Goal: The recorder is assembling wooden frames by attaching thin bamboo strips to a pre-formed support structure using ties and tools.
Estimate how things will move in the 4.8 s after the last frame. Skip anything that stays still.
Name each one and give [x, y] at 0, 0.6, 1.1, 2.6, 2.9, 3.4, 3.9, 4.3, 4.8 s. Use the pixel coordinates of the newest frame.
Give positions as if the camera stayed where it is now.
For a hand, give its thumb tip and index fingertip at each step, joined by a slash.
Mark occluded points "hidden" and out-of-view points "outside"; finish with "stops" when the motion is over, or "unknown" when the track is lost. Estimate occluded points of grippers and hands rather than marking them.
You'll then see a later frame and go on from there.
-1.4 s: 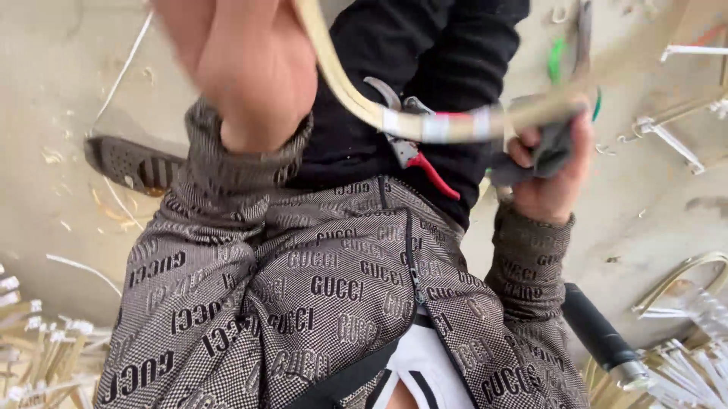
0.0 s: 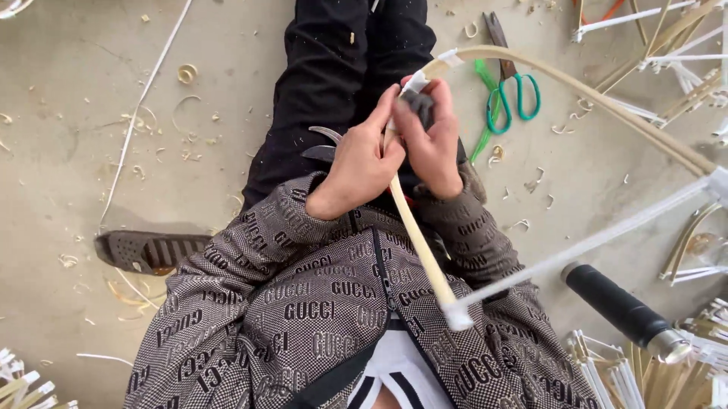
U-shaped bamboo frame with white ties: [438, 66] [418, 92] [403, 102] [399, 126] [379, 149] [390, 145] [396, 153] [367, 147] [410, 97]
dark gray sanding cloth: [417, 109] [426, 114] [426, 103] [503, 48] [415, 118] [461, 92] [513, 69] [400, 116] [379, 114]
left hand: [398, 138]/[394, 83] [400, 139]/[397, 123] [391, 141]/[398, 98] [384, 161]/[404, 119] [380, 163]/[394, 120] [373, 179]/[391, 143] [376, 192]/[393, 155] [354, 176]/[368, 138] [353, 150]/[362, 127]
right hand: [403, 103]/[410, 80] [406, 109]/[423, 86] [407, 102]/[418, 85] [484, 34]/[484, 34] [405, 112]/[407, 99] [475, 68]/[471, 68] [528, 58]/[511, 41] [405, 114]/[402, 98] [385, 114]/[384, 97]

